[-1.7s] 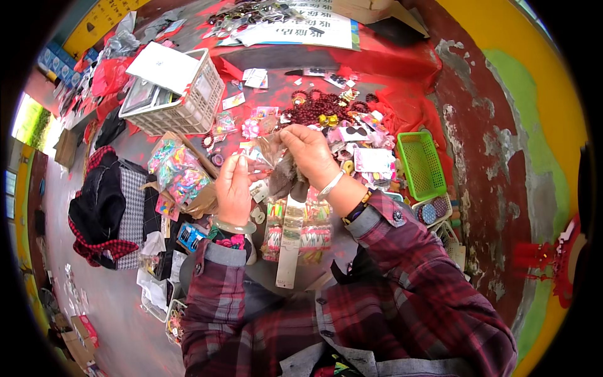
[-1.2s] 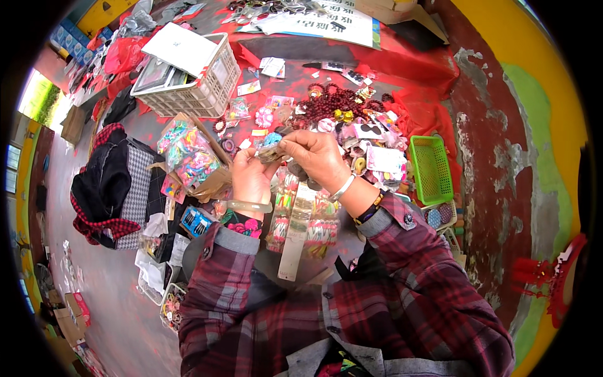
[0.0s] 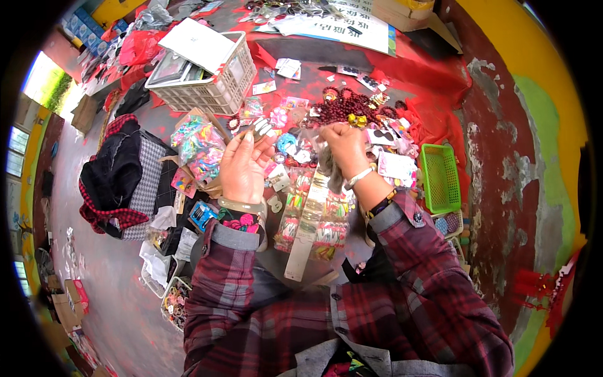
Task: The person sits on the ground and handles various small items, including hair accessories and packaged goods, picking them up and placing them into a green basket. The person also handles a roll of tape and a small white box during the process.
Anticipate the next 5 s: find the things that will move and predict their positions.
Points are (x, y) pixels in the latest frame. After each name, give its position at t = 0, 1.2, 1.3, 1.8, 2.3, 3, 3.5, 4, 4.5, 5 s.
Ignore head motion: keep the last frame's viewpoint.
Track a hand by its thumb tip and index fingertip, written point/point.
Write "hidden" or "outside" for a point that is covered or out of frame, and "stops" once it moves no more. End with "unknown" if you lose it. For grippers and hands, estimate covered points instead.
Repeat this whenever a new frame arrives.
grey cloth: (329, 165) (305, 166) (313, 167) (310, 168) (364, 186) (412, 259) (409, 245) (418, 188) (346, 192) (351, 194)
long card strip of hair clips: (308, 224) (308, 224) (308, 224) (308, 224) (308, 224) (308, 224) (308, 224) (308, 224) (315, 207) (317, 213)
bunch of dark bronze hair clips: (259, 130) (292, 150) (291, 147) (295, 133) (329, 147) (413, 244) hidden hidden hidden hidden
left hand: (247, 138)/(254, 131) (292, 154)/(302, 146) (289, 152)/(300, 143) (290, 145)/(293, 135) (309, 149)/(317, 134) (301, 179)/(305, 181) (300, 202)/(301, 204) (284, 223)/(282, 219) (307, 224)/(298, 218) (310, 206)/(306, 202)
right hand: (324, 130)/(320, 136) (302, 141)/(298, 138) (310, 133)/(303, 135) (308, 136)/(296, 123) (355, 148)/(347, 152) (417, 249)/(417, 249) (416, 229)/(417, 230) (421, 160)/(410, 151) (345, 167)/(337, 163) (347, 174)/(340, 166)

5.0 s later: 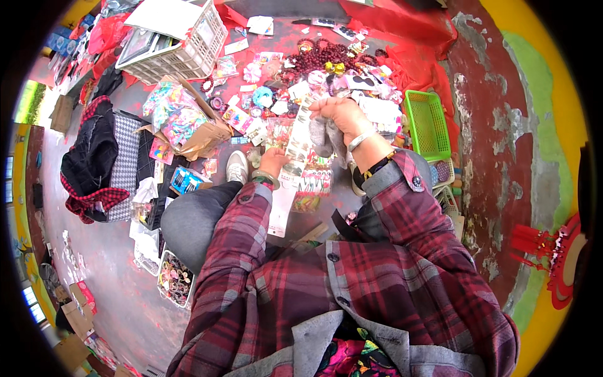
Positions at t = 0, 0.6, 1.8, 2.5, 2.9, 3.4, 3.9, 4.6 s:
grey cloth: (327, 135) (331, 124) (311, 136) (313, 154) (313, 151) (313, 174) (305, 139) (298, 134)
long card strip of hair clips: (295, 160) (303, 122) (288, 122) (270, 135) (271, 127) (300, 160) stops
bunch of golden hair clips: hidden (301, 109) (294, 121) (276, 131) (237, 110) (240, 109) (252, 114) (265, 111)
small clear plastic wrapper: hidden (302, 108) (292, 120) (272, 131) (234, 110) (236, 111) (247, 115) (261, 112)
clear packet of brown hair clips: hidden (302, 132) (300, 147) (280, 149) (285, 148) hidden hidden hidden
clear packet of teal hair clips: hidden (303, 153) (305, 163) (286, 161) (292, 157) hidden hidden hidden
left hand: (290, 156)/(285, 153) (279, 118)/(269, 96) (290, 134)/(286, 123) (269, 124)/(269, 120) (229, 105)/(230, 104) (225, 104)/(231, 98) (238, 106)/(241, 103) (248, 103)/(258, 100)
right hand: (320, 113)/(313, 106) (322, 90)/(315, 96) (299, 104)/(302, 115) (287, 144)/(289, 141) (294, 140)/(296, 139) (305, 166)/(313, 161) (282, 115)/(276, 109) (278, 109)/(274, 106)

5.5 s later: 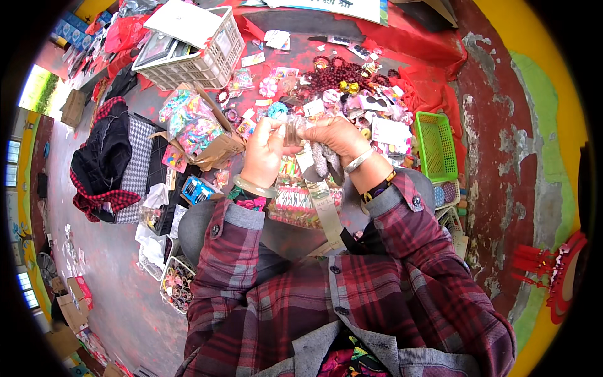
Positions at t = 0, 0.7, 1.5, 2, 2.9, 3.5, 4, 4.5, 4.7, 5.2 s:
grey cloth: (325, 160) (323, 157) (331, 144) (324, 151) (284, 233) (263, 202) (298, 233) (329, 204) (343, 181) (327, 180)
bunch of golden hair clips: (293, 131) (295, 128) (312, 108) (306, 123) (258, 195) (252, 216) (270, 207) (286, 206) (280, 202) (285, 188)
small clear plastic wrapper: (292, 131) (290, 127) (261, 130) (187, 154) hidden hidden hidden hidden hidden hidden
left hand: (282, 126)/(287, 126) (282, 124)/(283, 127) (250, 127)/(252, 129) (179, 159)/(179, 155) (177, 226)/(193, 196) (225, 215)/(246, 182) (261, 221)/(305, 194) (264, 202)/(307, 200) (262, 198)/(296, 192) (283, 203)/(287, 184)
right hand: (303, 131)/(300, 132) (305, 127)/(299, 128) (324, 109)/(322, 109) (312, 116)/(304, 115) (260, 186)/(267, 194) (269, 195)/(254, 171) (275, 202)/(282, 199) (315, 155)/(309, 163) (342, 132)/(329, 142) (325, 164)/(320, 140)

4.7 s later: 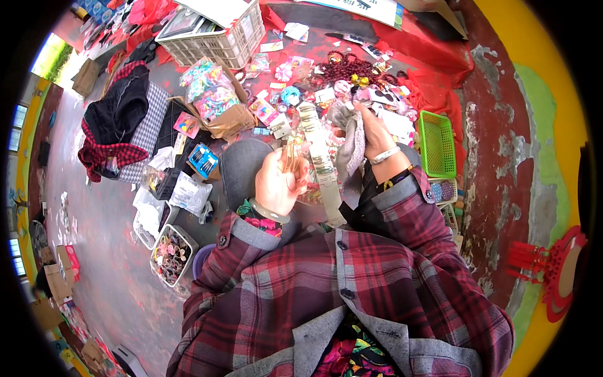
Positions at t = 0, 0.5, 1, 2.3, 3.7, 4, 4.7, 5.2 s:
grey cloth: (351, 146) (337, 137) (318, 159) (324, 192) (338, 170) (393, 154) (389, 214) (427, 191)
bunch of golden hair clips: (292, 153) (297, 143) (302, 155) (308, 145) (309, 147) (396, 118) (395, 197) hidden
left hand: (276, 147)/(308, 147) (294, 156)/(299, 141) (302, 166)/(310, 150) (289, 145)/(306, 140) (310, 161)/(317, 151) (304, 155)/(309, 154) (317, 164)/(320, 166) (315, 155)/(316, 159)
right hand: (353, 101)/(340, 110) (337, 122)/(334, 102) (320, 140)/(310, 128) (315, 155)/(310, 155) (324, 145)/(322, 148) (415, 117)/(411, 118) (403, 199)/(402, 201) (438, 174)/(435, 174)

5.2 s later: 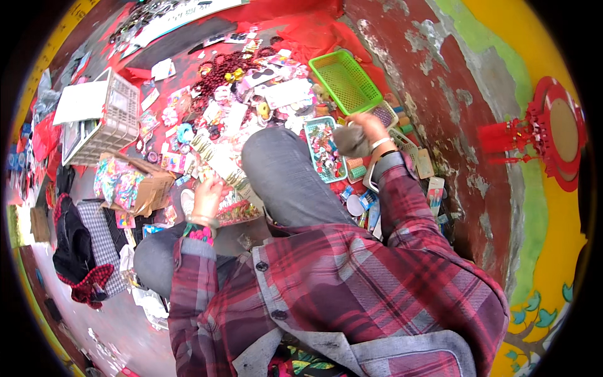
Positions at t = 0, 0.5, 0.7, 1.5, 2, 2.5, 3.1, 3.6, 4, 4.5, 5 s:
grey cloth: (351, 140) (217, 165) (241, 132) (231, 142) (235, 147) (232, 161) (227, 175) (224, 177) (224, 176) (226, 166) (226, 166)
long card strip of hair clips: (226, 170) (226, 170) (225, 178) (229, 178) (215, 174) (154, 148) (134, 158) (131, 160) (125, 160) (147, 144) (145, 149)
clear packet of brown hair clips: hidden hidden hidden hidden hidden (194, 147) (184, 153) (178, 156) (165, 160) (109, 179) hidden
clear packet of teal hair clips: hidden hidden hidden hidden (235, 173) (209, 150) (197, 160) (190, 161) (184, 164) (199, 146) (199, 149)
left hand: (220, 180)/(225, 182) (233, 176)/(227, 167) (240, 178)/(232, 171) (240, 182)/(235, 178) (225, 175)/(216, 175) (191, 155)/(179, 150) (179, 165)/(171, 156) (175, 158)/(172, 159) (166, 158)/(165, 160) (110, 177)/(110, 175) (199, 160)/(189, 147)
right hand: (351, 116)/(348, 119) (213, 107)/(212, 122) (236, 91)/(231, 100) (226, 101)/(223, 110) (220, 119)/(217, 122) (217, 150)/(220, 141) (208, 164)/(210, 157) (204, 162)/(205, 155) (197, 160)/(200, 157) (210, 148)/(215, 145) (211, 148)/(213, 144)

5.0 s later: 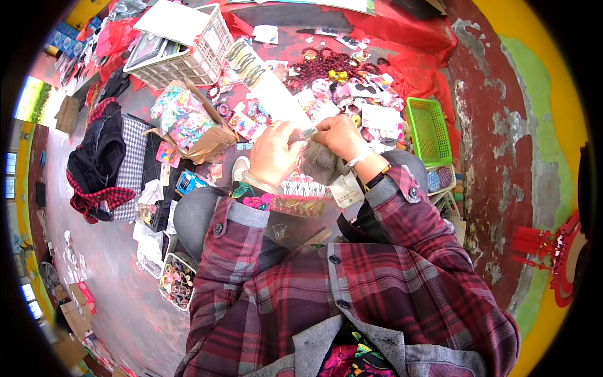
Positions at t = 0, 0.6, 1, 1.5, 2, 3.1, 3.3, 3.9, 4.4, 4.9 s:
grey cloth: (320, 162) (314, 161) (312, 161) (312, 176) (319, 168) (309, 158) (309, 156) (310, 146) (314, 143) (316, 147)
long card strip of hair clips: (287, 111) (273, 108) (279, 107) (284, 144) (311, 183) stops
clear packet of teal hair clips: (304, 134) (296, 132) (291, 132) (224, 116) (268, 127) (286, 126) stops
left hand: (303, 145)/(298, 128) (297, 137)/(293, 130) (290, 136)/(289, 129) (214, 109)/(215, 108) (259, 119)/(265, 114) (284, 123)/(289, 118) (287, 125)/(289, 119) (275, 123)/(276, 120) (275, 123)/(276, 119) (279, 126)/(282, 122)
right hand: (315, 138)/(316, 135) (308, 140)/(309, 137) (307, 139)/(308, 136) (309, 157)/(311, 155) (307, 148)/(306, 148) (295, 127)/(297, 132) (304, 117)/(299, 126) (305, 123)/(301, 117) (308, 113)/(305, 118) (311, 125)/(303, 124)

